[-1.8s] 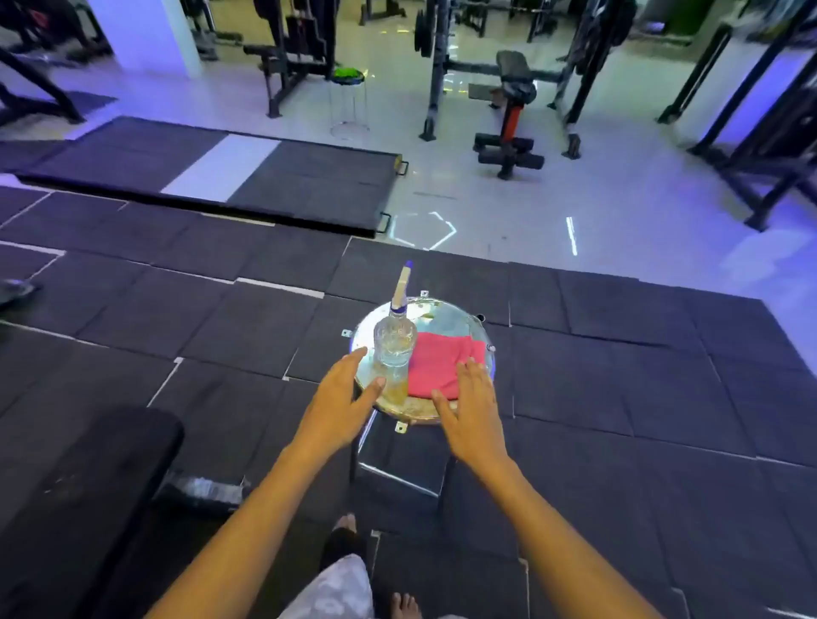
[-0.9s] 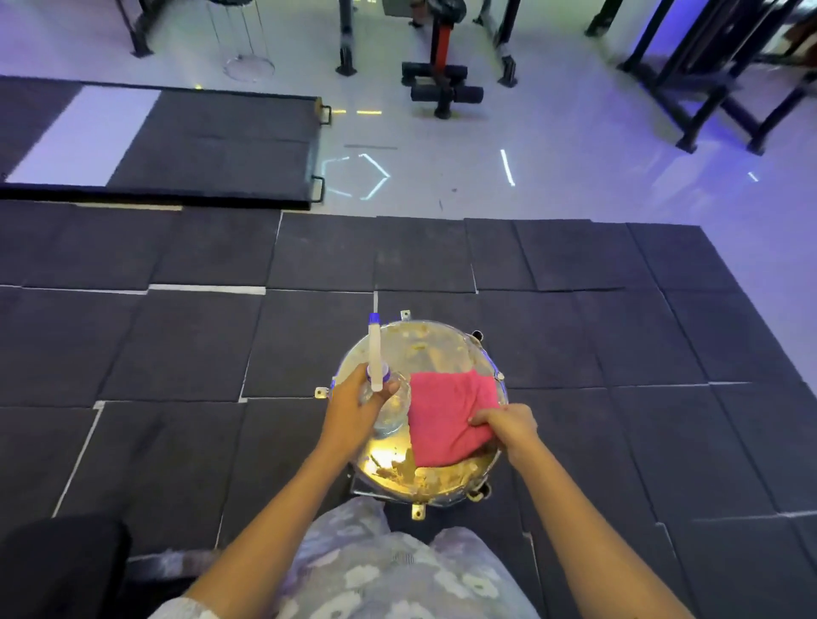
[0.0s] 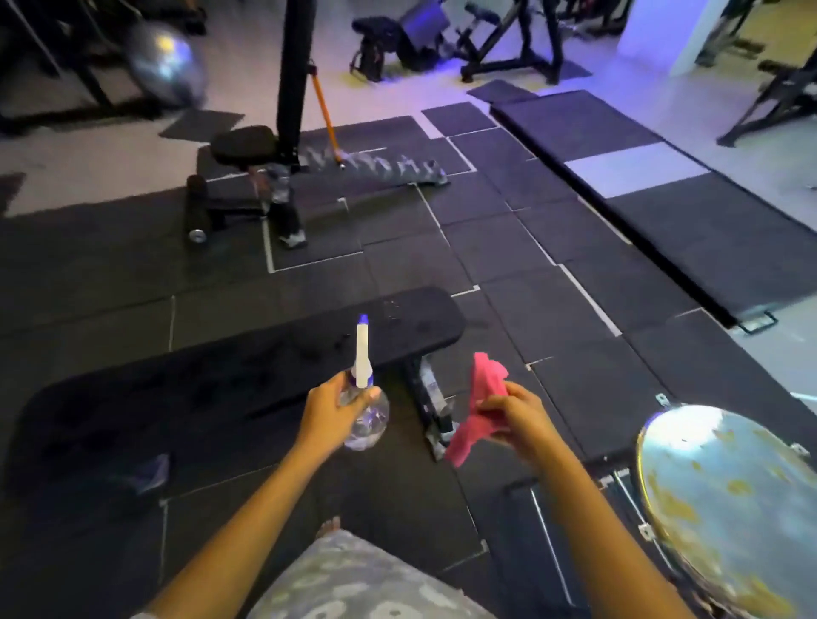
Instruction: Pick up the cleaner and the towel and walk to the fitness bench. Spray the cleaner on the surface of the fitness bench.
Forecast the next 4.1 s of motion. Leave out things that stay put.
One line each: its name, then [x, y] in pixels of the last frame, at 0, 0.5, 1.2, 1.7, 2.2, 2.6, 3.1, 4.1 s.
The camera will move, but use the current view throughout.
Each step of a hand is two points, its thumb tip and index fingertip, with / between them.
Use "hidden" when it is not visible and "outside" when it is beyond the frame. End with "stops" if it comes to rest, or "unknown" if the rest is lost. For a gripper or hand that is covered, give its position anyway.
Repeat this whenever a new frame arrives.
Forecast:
clear spray bottle with white and blue trigger: [364, 398] [190, 365] [202, 349] [226, 357] [222, 365] [218, 361] [225, 356] [384, 343]
pink cloth towel: [480, 406] [320, 374] [270, 356] [272, 348] stops
left hand: [376, 391]/[367, 382] [198, 358]/[193, 349] [209, 344]/[204, 343] [226, 358]/[220, 354] [226, 370]/[214, 360] [211, 381]/[205, 378] [214, 386]/[208, 377] [344, 335]/[335, 322]
right hand: [478, 410]/[478, 397] [320, 367]/[317, 358] [294, 352]/[291, 349] [265, 343]/[258, 338] [215, 355]/[199, 333] [220, 358]/[199, 337] [206, 348]/[207, 332] [362, 321]/[359, 318]

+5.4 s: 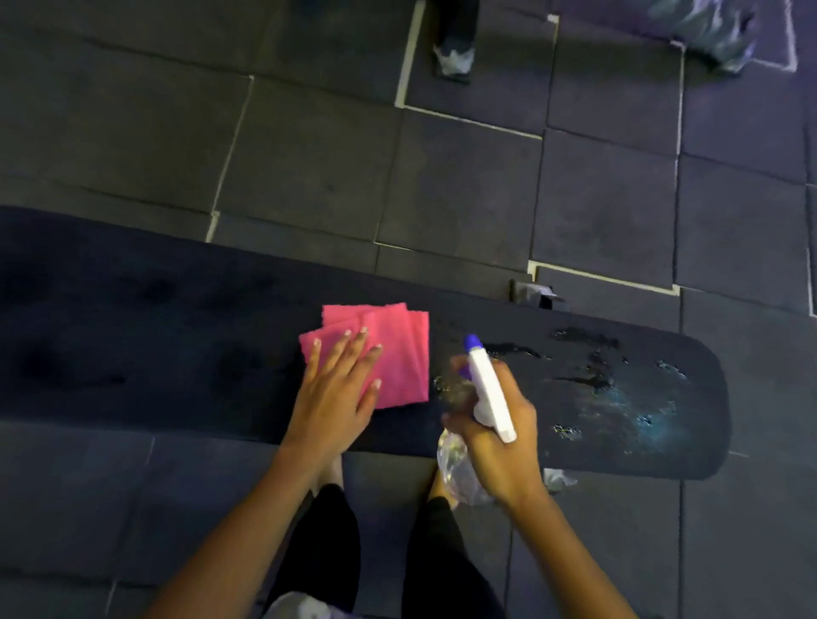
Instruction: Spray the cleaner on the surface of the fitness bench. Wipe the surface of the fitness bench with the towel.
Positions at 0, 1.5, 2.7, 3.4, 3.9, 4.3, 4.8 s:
clear spray bottle with white and blue trigger: [472, 431] [260, 277] stops
pink cloth towel: [374, 354] [365, 355] [406, 323] [425, 308] [444, 325] [471, 319] [546, 329]
left hand: [376, 379]/[375, 345] [324, 342]/[320, 331] [355, 351]/[354, 315] [371, 350]/[364, 311] [376, 353]/[366, 315] [419, 364]/[415, 323] [474, 379]/[470, 338]
right hand: [450, 424]/[455, 366] [404, 337]/[407, 336] [375, 348]/[371, 302] [406, 317]/[430, 283] [429, 338]/[444, 299] [459, 334]/[474, 296] [539, 343]/[558, 305]

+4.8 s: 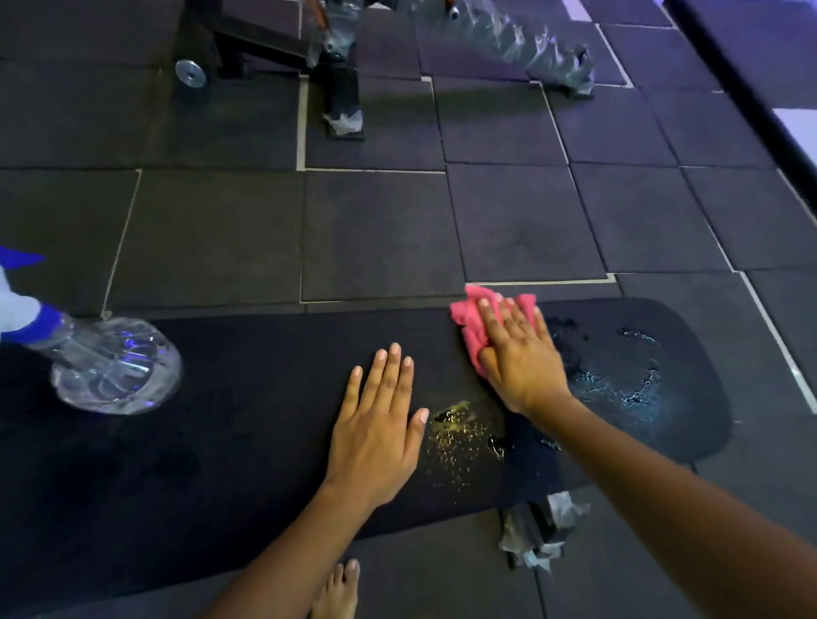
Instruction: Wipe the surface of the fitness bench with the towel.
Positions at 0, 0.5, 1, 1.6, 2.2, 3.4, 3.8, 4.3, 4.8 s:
pink cloth towel: [489, 324] [524, 324] [557, 315] [595, 312] [656, 336] [667, 410] [659, 387] [581, 401] [574, 406]
left hand: [420, 405]/[404, 357] [467, 432]/[449, 376] [518, 420]/[497, 365] [513, 419]/[493, 370] [588, 431]/[562, 372] [578, 432]/[564, 373] [558, 450]/[549, 396] [508, 476]/[505, 418] [496, 467]/[496, 420]
right hand: [486, 342]/[494, 295] [501, 337]/[518, 303] [557, 331]/[565, 294] [601, 326]/[598, 292] [664, 351]/[659, 315] [672, 430]/[667, 386] [650, 404]/[662, 366] [584, 429]/[580, 385] [564, 442]/[564, 391]

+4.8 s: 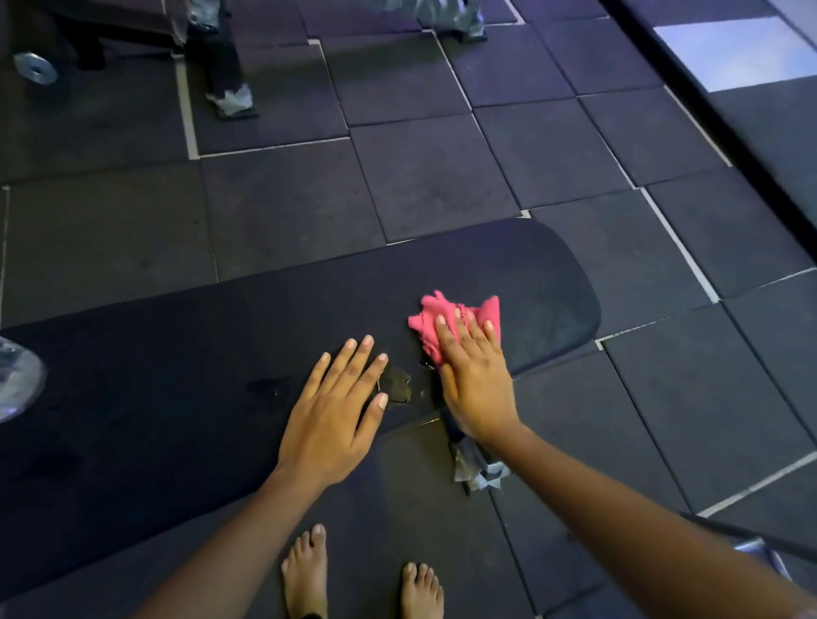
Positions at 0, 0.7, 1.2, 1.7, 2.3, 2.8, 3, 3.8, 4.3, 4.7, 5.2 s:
pink cloth towel: [452, 325] [495, 326] [469, 334] [451, 344] [426, 358] [394, 333] [380, 331] [335, 353] [282, 384] [260, 403] [305, 412]
left hand: [379, 393]/[380, 353] [376, 393]/[374, 352] [366, 410]/[363, 364] [357, 424]/[357, 374] [316, 420]/[313, 379] [296, 427]/[271, 376] [293, 430]/[271, 377] [275, 423]/[263, 377] [225, 459]/[210, 408] [195, 490]/[186, 436] [192, 513]/[174, 454]
right hand: [448, 360]/[442, 314] [485, 353]/[492, 313] [468, 358]/[472, 318] [452, 370]/[457, 328] [412, 392]/[417, 343] [374, 352]/[393, 309] [383, 346]/[391, 304] [338, 377]/[325, 328] [276, 410]/[264, 360] [274, 432]/[246, 385] [304, 443]/[307, 390]

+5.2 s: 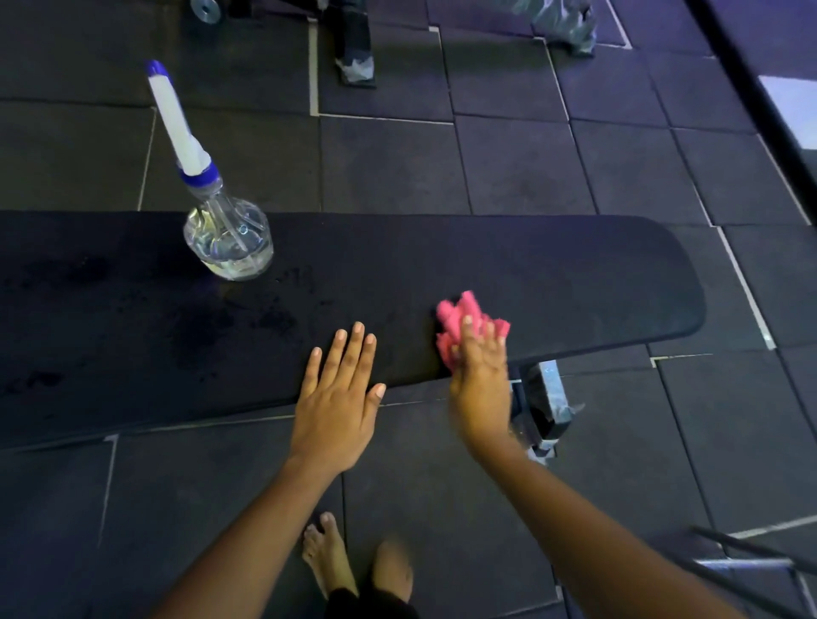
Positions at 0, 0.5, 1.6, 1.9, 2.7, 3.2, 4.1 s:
pink cloth towel: [467, 329] [416, 346] [376, 307] [360, 285] [332, 322] [342, 326] [338, 370]
left hand: [377, 383]/[364, 337] [381, 382]/[366, 336] [329, 357]/[319, 321] [297, 336]/[293, 310] [275, 326]/[271, 297] [280, 342]/[277, 313] [279, 332]/[283, 314]
right hand: [461, 354]/[473, 311] [421, 382]/[410, 327] [365, 324]/[369, 279] [351, 287]/[350, 248] [327, 346]/[300, 320] [359, 343]/[341, 302] [347, 378]/[328, 344]

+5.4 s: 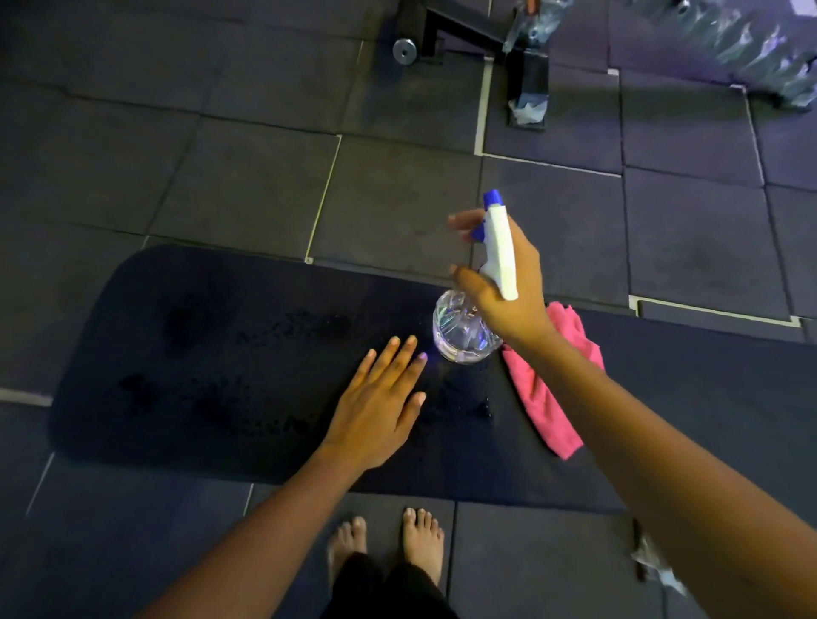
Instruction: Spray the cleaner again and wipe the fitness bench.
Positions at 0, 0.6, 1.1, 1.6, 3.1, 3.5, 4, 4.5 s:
clear spray bottle with white and blue trigger: [477, 296] [514, 452] [293, 407] [317, 527] [694, 458] stops
pink cloth towel: [555, 380] [555, 380] [555, 380] [555, 380] [555, 380] [555, 380] [518, 384] [533, 366]
left hand: [420, 390]/[421, 348] [411, 378]/[417, 342] [224, 335]/[224, 297] [238, 459]/[242, 411] [517, 410]/[527, 381] [471, 408]/[477, 377] [413, 396]/[422, 365] [389, 372]/[384, 328]
right hand: [459, 271]/[466, 220] [481, 387]/[464, 349] [247, 350]/[247, 341] [268, 455]/[280, 455] [692, 423]/[762, 400] [527, 475]/[548, 451] [465, 401]/[476, 391] [501, 343]/[533, 317]

